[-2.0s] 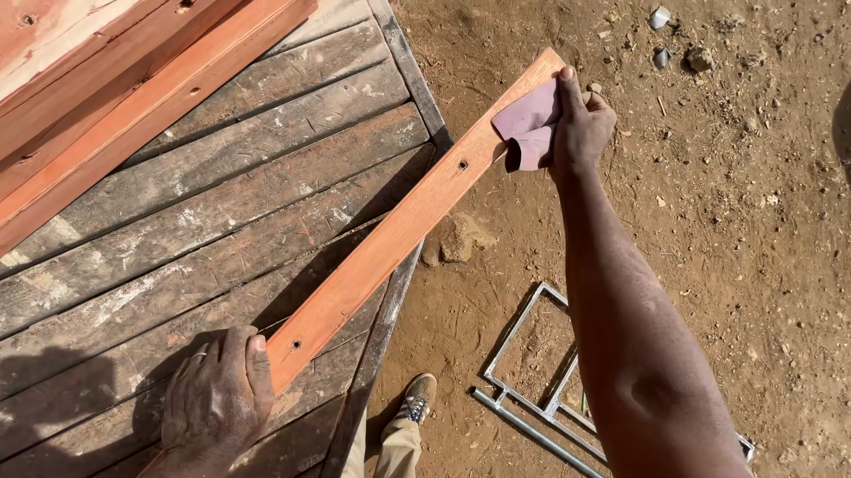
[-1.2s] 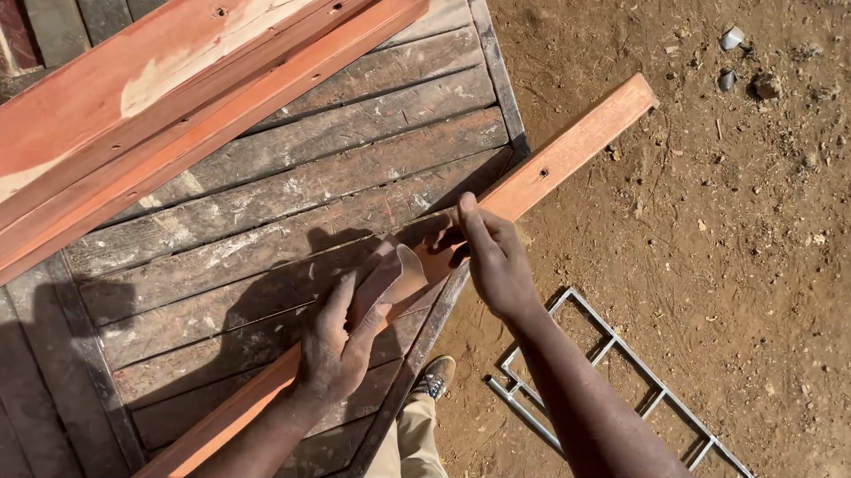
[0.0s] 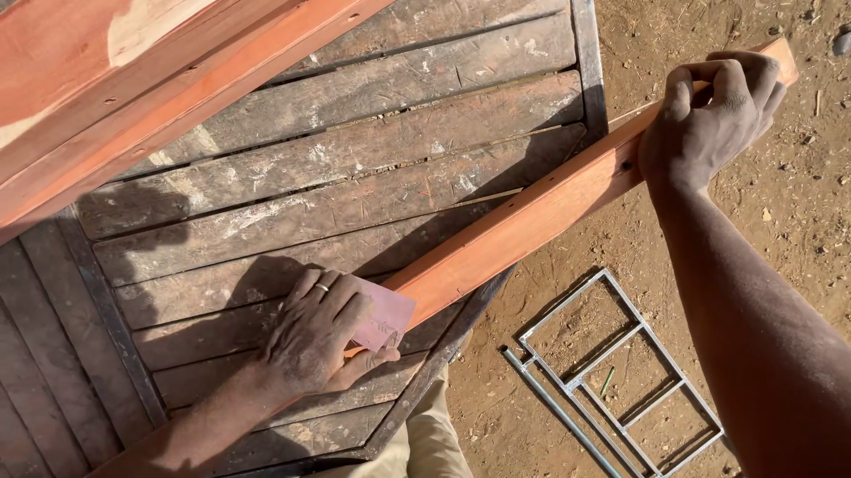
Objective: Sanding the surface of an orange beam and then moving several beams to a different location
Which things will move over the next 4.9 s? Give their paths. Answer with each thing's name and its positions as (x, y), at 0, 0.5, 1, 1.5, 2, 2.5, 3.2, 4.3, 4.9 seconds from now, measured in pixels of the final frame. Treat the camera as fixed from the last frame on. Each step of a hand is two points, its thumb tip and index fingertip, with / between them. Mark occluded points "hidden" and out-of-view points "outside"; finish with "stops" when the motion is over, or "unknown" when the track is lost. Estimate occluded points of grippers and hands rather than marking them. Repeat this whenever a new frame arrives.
long orange wooden beam: (445, 276) (391, 313) (403, 306) (412, 303) (414, 295) (428, 281) (414, 310) (453, 284) (475, 263)
piece of purple sandpaper: (382, 313) (323, 325) (352, 304) (348, 306) (360, 298) (379, 284) (465, 228) (524, 193) (581, 165)
left hand: (402, 354)/(362, 313) (338, 333)/(335, 319) (372, 306)/(361, 306) (365, 309)/(352, 312) (379, 300)/(363, 303) (396, 283)/(383, 288) (484, 229)/(464, 231) (539, 191)/(526, 195) (600, 167)/(572, 159)
right hand: (678, 77)/(684, 81) (675, 87)/(672, 79) (672, 80)/(670, 74) (687, 89)/(688, 104) (673, 95)/(723, 48) (667, 96)/(708, 54) (672, 94)/(707, 53) (694, 67)/(727, 41) (719, 62)/(739, 43)

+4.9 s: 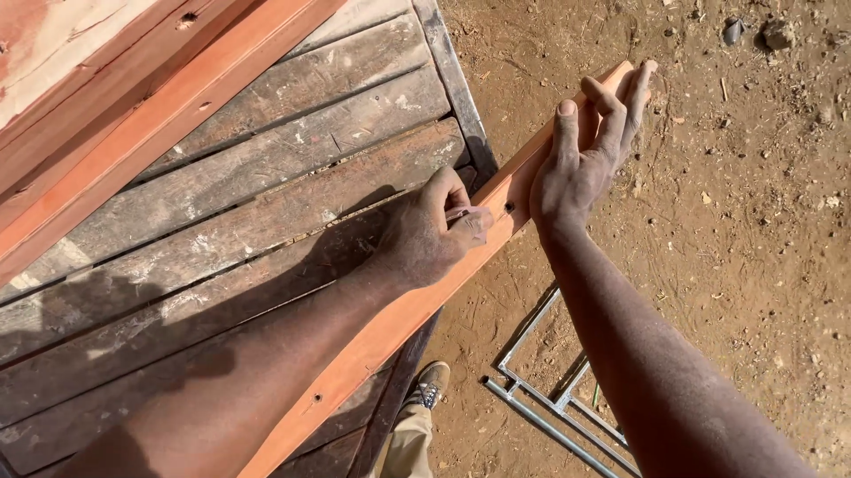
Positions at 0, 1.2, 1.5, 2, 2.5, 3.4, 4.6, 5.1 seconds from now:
long orange wooden beam: (379, 339) (379, 338) (367, 354) (397, 318) (429, 285) (376, 351) (298, 440) (329, 405)
piece of purple sandpaper: (467, 219) (516, 182) (450, 237) (584, 100) (603, 91) (357, 357) (265, 455) (287, 426)
left hand: (486, 218)/(457, 214) (530, 158)/(490, 176) (454, 220)/(420, 242) (596, 63)/(560, 102) (632, 71)/(583, 78) (350, 332)/(330, 354) (260, 444)/(243, 458) (277, 422)/(272, 414)
right hand: (567, 103)/(583, 82) (546, 133)/(542, 127) (632, 43)/(609, 45) (644, 72)/(641, 54) (644, 76)/(618, 93) (465, 198)/(469, 159) (472, 216)/(473, 208) (480, 215)/(472, 202)

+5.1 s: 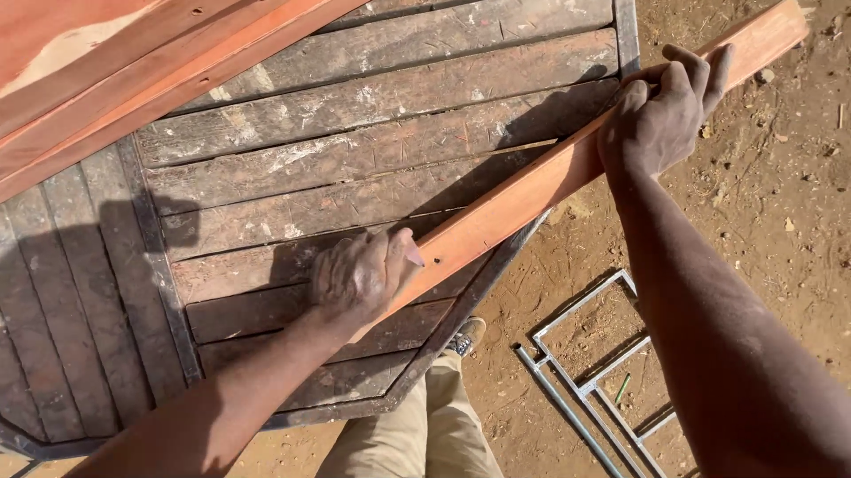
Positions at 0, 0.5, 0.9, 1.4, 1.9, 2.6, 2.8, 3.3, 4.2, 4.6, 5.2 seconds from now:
long orange wooden beam: (439, 259) (483, 229) (394, 288) (423, 270) (403, 264) (422, 250) (428, 244) (482, 223) (355, 307) (340, 326) (252, 384)
piece of purple sandpaper: (412, 255) (450, 238) (345, 314) (403, 314) hidden hidden hidden (478, 257) (248, 395) (235, 414) (247, 432)
left hand: (409, 245)/(397, 246) (451, 228)/(428, 237) (340, 307)/(333, 294) (439, 318)/(394, 239) (593, 222)/(591, 128) (592, 214)/(576, 128) (592, 154)/(596, 108) (509, 263)/(460, 222) (288, 393)/(230, 379) (280, 406)/(221, 379) (368, 345)/(319, 314)
right hand: (639, 96)/(635, 82) (634, 103)/(638, 91) (640, 98)/(657, 60) (641, 100)/(639, 84) (639, 103)/(632, 94) (642, 94)/(635, 85) (635, 95)/(636, 89) (648, 93)/(644, 89) (654, 87)/(656, 74) (669, 81)/(654, 78) (463, 173)/(471, 157)

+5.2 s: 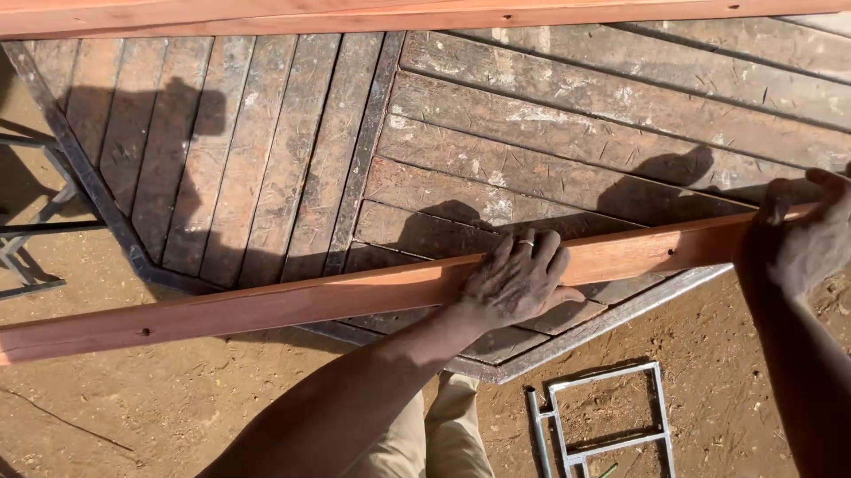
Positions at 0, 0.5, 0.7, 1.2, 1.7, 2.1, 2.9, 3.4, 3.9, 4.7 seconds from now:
long orange wooden beam: (399, 288) (402, 280) (402, 280) (402, 280) (363, 291) (380, 277) (265, 283) (296, 281) (249, 299) (257, 296)
piece of purple sandpaper: (440, 324) (461, 343) (398, 358) (288, 341) (386, 274) (366, 270) (189, 303) (140, 295) (115, 308) (249, 311)
left hand: (586, 300)/(557, 250) (504, 325)/(495, 307) (392, 287)/(381, 322) (265, 276)/(278, 287) (212, 308)/(197, 320) (46, 304)/(60, 347) (40, 298)/(69, 321) (101, 289)/(79, 298) (22, 282)/(37, 303) (33, 284)/(42, 305)
right hand: (785, 188)/(814, 175) (475, 361)/(508, 318) (440, 331)/(421, 315) (257, 343)/(264, 310) (362, 239)/(376, 255) (320, 249)/(348, 259) (179, 285)/(158, 270) (95, 268)/(141, 260) (70, 281)/(113, 266) (213, 289)/(254, 262)

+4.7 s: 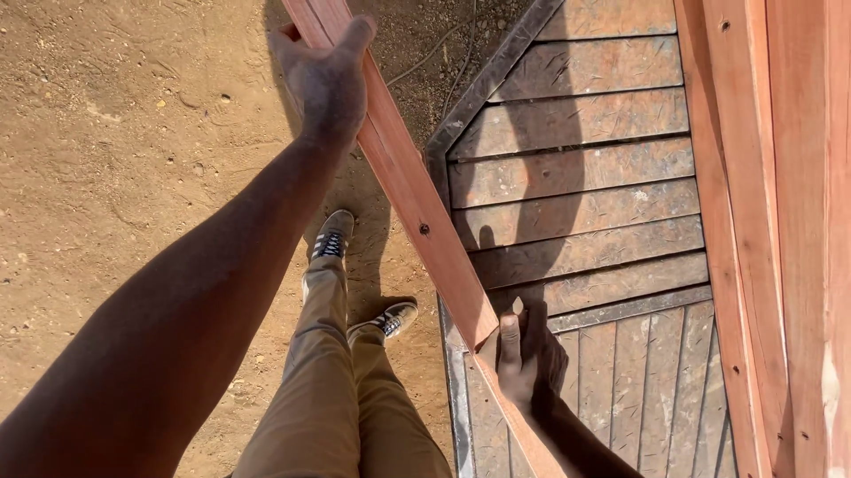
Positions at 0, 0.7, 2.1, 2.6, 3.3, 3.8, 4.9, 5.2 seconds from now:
long orange wooden beam: (459, 292) (416, 196) (323, 110) (344, 118) (428, 168) (452, 177) (461, 204) (444, 172)
piece of purple sandpaper: (492, 348) (469, 291) (306, 87) outside (477, 220) (469, 178) (384, 8) (443, 158)
left hand: (367, 23)/(317, 19) outside/(306, 21) outside outside outside outside (384, 32)/(405, 29) (365, 12)/(390, 9)
right hand: (512, 317)/(520, 305) (484, 255)/(485, 242) (295, 54)/(325, 34) outside (526, 161)/(510, 182) (506, 118)/(514, 121) outside (465, 107)/(482, 114)

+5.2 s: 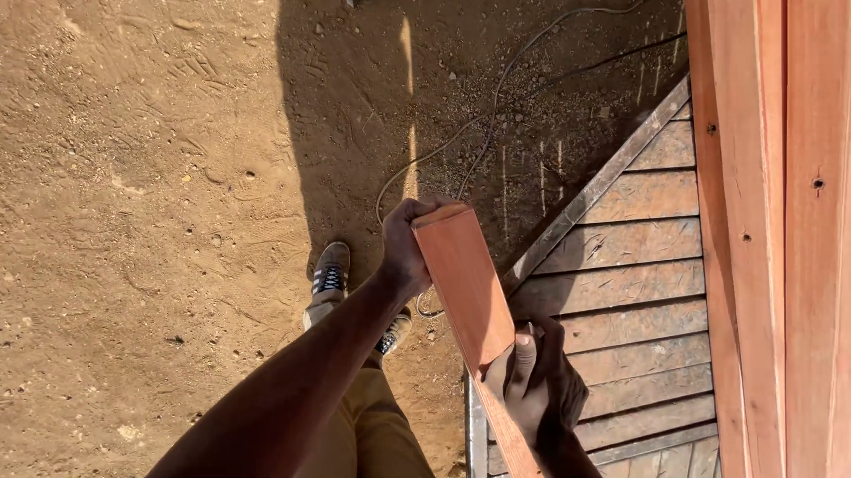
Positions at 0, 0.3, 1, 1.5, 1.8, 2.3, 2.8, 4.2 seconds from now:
long orange wooden beam: (481, 325) (493, 369) (467, 299) (473, 285) (468, 310) (482, 326) (480, 296) (492, 359)
piece of purple sandpaper: (500, 372) (451, 229) (461, 359) (474, 331) (476, 344) (479, 391) (450, 375) (499, 303)
left hand: (427, 206)/(450, 208) (430, 205)/(460, 206) (425, 206)/(457, 210) (442, 205)/(463, 208) (438, 206)/(464, 205) (432, 201)/(463, 206) (437, 197)/(476, 206) (437, 206)/(454, 208)
right hand: (526, 336)/(534, 320) (469, 177)/(502, 166) (481, 319)/(473, 304) (487, 298)/(480, 296) (494, 322)/(483, 306) (502, 361)/(483, 354) (477, 339)/(473, 330) (503, 263)/(513, 267)

